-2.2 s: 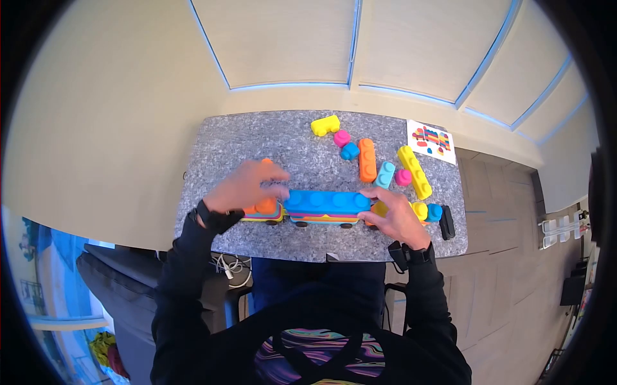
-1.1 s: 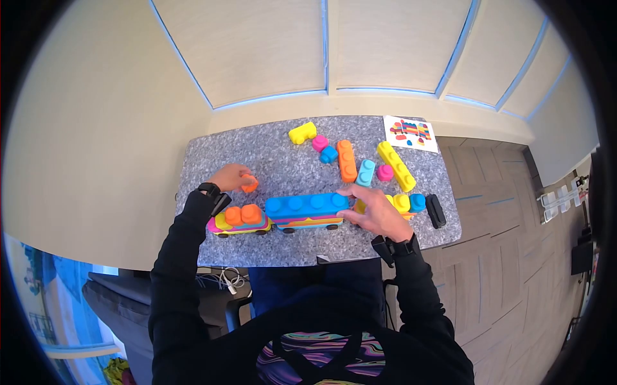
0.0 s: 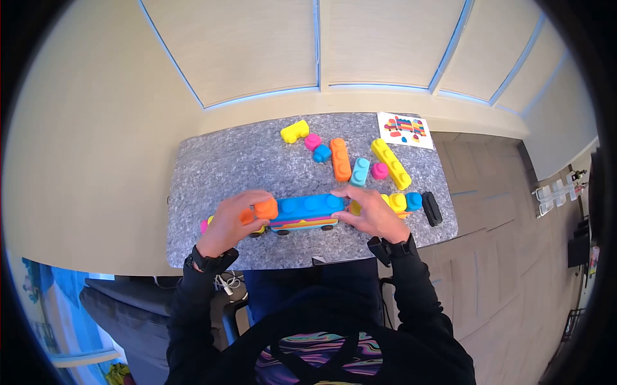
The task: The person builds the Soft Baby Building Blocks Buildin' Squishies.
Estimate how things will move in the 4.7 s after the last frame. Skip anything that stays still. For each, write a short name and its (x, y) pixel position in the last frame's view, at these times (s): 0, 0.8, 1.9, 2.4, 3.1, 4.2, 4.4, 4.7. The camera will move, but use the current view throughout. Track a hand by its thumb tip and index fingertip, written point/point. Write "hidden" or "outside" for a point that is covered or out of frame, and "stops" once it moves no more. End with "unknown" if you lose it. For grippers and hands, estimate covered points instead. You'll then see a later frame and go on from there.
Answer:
long yellow block: (391, 163) (391, 163) (398, 194) stops
left hand: (265, 222)/(268, 196) (269, 221)/(267, 193) (363, 209)/(365, 176) (364, 209)/(365, 184) (363, 208)/(362, 186) (367, 212)/(365, 191) stops
right hand: (335, 215)/(334, 192) (402, 182)/(408, 164) (425, 207)/(422, 188) (422, 208)/(419, 186) (420, 207)/(417, 186) (382, 161)/(372, 147) (374, 171)/(359, 157) (370, 173)/(355, 163)

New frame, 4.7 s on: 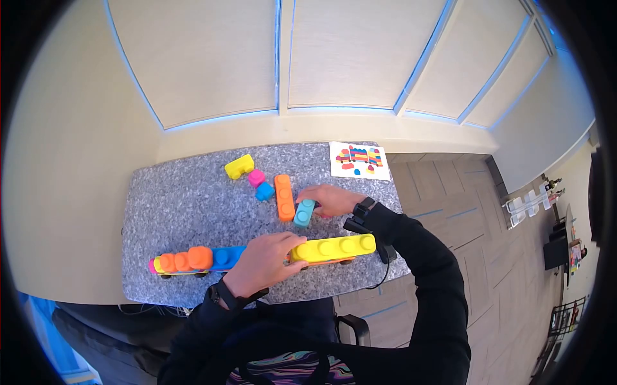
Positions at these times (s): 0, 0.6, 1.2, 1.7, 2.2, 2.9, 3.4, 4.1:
light blue two-stud block: (305, 213) (343, 213) (341, 244) (340, 247) (340, 244) stops
small pink block: (326, 209) (326, 209) (326, 209) (326, 209) (326, 209) (326, 209) (362, 200) (376, 238)
left hand: (304, 263)/(303, 238) (302, 262)/(301, 239) (304, 262)/(302, 239) (305, 265)/(304, 236) (331, 260)/(329, 230) stops
right hand: (316, 212)/(299, 202) (352, 228)/(351, 200) (352, 256)/(345, 230) (352, 259)/(345, 232) (350, 256)/(346, 231) (337, 214)/(334, 190) (362, 209)/(363, 190) (377, 252)/(373, 224)

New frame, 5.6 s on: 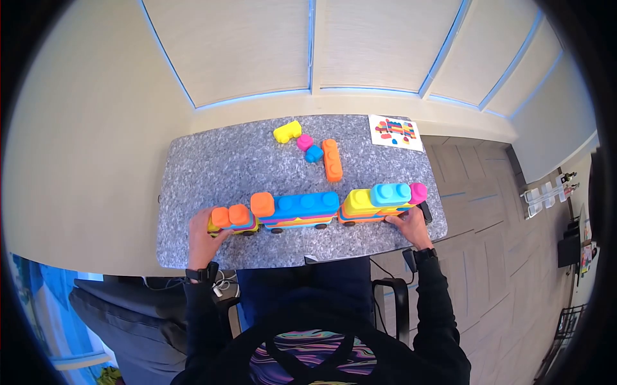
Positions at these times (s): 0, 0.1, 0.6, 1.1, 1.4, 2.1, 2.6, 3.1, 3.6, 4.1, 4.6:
small orange block: (262, 204) (262, 204) (258, 199) (266, 172) (266, 161) stops
long yellow block: (376, 204) (376, 204) (374, 204) (374, 178) (374, 173) stops
light blue two-stud block: (390, 194) (390, 194) (388, 193) (388, 169) (387, 165) stops
small pink block: (418, 193) (418, 193) (417, 191) (415, 173) stops
colorful toy block train: (300, 212) (299, 213) (295, 210) (298, 184) (298, 177) stops
left hand: (230, 231)/(215, 206) (230, 231)/(216, 206) (230, 227)/(215, 205) (235, 208)/(218, 186) (237, 200)/(218, 179) (255, 225)/(255, 227) (272, 235)/(272, 244) (275, 230)/(268, 242) (280, 226)/(272, 239) stops
right hand: (387, 218)/(394, 204) (386, 217)/(393, 202) (382, 221)/(390, 202) (383, 203)/(393, 188) (382, 200)/(393, 185) (362, 216)/(366, 226) (325, 225)/(334, 238) (329, 221)/(335, 236) (327, 225)/(337, 238) stops

